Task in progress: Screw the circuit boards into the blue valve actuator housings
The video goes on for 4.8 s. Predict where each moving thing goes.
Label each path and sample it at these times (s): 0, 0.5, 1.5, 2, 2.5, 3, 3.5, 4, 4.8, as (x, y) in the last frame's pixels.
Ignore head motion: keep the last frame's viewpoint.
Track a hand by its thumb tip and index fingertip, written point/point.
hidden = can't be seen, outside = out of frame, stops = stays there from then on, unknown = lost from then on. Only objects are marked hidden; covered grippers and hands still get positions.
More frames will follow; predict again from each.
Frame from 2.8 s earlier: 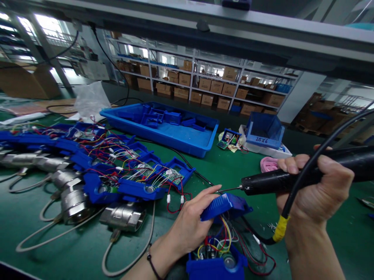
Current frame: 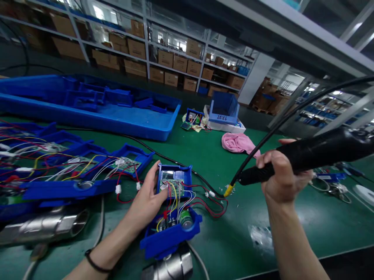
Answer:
black electric screwdriver: (304, 156) (281, 157) (237, 140) (235, 140) (235, 140) (231, 140) (224, 137) (231, 146) (238, 145)
right hand: (273, 152)/(280, 144) (258, 154)/(264, 148) (245, 125)/(241, 128) (243, 126)/(238, 136) (240, 127)/(241, 121) (228, 129)/(232, 118) (203, 139)/(209, 127) (197, 150)/(203, 137) (197, 153)/(205, 140)

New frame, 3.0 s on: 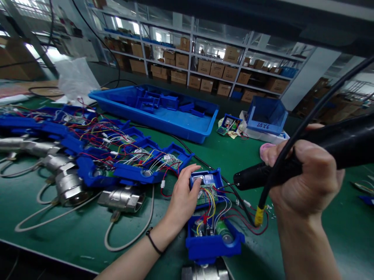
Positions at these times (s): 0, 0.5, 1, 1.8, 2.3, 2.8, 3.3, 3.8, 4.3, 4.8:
black electric screwdriver: (304, 157) (297, 152) (313, 166) (324, 167) (315, 153) (319, 144) (308, 148) (307, 160) stops
left hand: (198, 178)/(201, 168) (197, 178)/(200, 169) (193, 182)/(197, 173) (193, 184)/(197, 175) (196, 181)/(201, 173) (197, 182)/(203, 174) (203, 175)/(207, 175) (207, 181)/(211, 179) (207, 182)/(209, 183) (205, 182)/(208, 178)
right hand: (302, 144)/(307, 130) (267, 150)/(272, 137) (261, 163)/(267, 148) (260, 165)/(270, 152) (258, 157)/(267, 145) (271, 148)/(274, 141) (268, 149)/(270, 141) (311, 147)/(313, 138) (304, 148)/(306, 140) (300, 147)/(304, 137)

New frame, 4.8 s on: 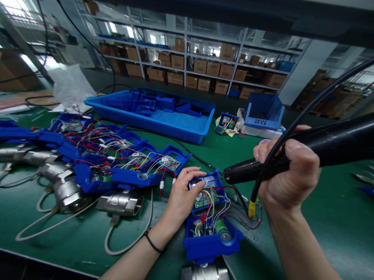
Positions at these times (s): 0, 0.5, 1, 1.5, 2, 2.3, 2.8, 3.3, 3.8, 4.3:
black electric screwdriver: (298, 152) (301, 145) (294, 143) (292, 141) (280, 143) (311, 151) (348, 175) outside (373, 180) (321, 149)
left hand: (203, 182)/(206, 177) (198, 182)/(198, 169) (199, 182)/(198, 170) (199, 182)/(199, 173) (201, 181)/(199, 174) (204, 180)/(203, 174) (201, 185)/(204, 179) (204, 182)/(203, 174) (203, 178)/(203, 171) (205, 180)/(207, 176)
right hand: (290, 142)/(294, 131) (261, 146)/(266, 136) (253, 147)/(257, 138) (248, 148)/(256, 140) (244, 148)/(249, 139) (273, 152)/(275, 142) (283, 174)/(284, 156) (348, 167)/(364, 154) (324, 169)/(333, 163) (329, 133)/(331, 129)

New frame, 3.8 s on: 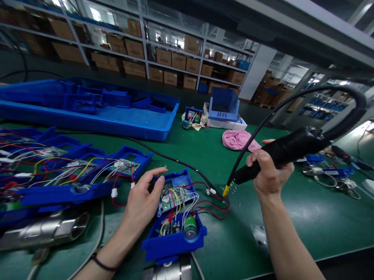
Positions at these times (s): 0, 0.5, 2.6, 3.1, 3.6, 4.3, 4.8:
black electric screwdriver: (283, 153) (252, 135) (188, 154) (172, 150) (182, 145) (196, 138) (202, 142)
left hand: (164, 177)/(166, 170) (166, 179)/(170, 175) (172, 214)/(168, 173) unknown
right hand: (258, 150)/(263, 144) (254, 121)/(257, 117) (170, 153)/(176, 139) (151, 163)/(159, 152) (159, 162)/(162, 138) (197, 146)/(199, 135) (201, 145)/(204, 135)

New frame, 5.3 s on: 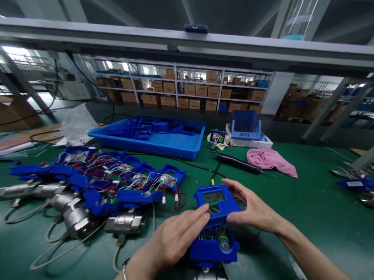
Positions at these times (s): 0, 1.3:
left hand: (193, 232)/(208, 218) (188, 193)/(188, 185)
right hand: (227, 219)/(222, 182) (225, 224)/(220, 192)

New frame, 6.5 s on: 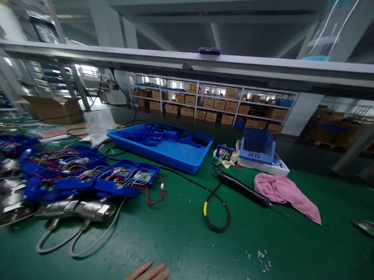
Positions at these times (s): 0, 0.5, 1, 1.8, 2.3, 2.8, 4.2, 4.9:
green circuit board with display: hidden hidden (224, 220) (159, 225) (171, 223) (172, 222) (166, 221) (168, 221)

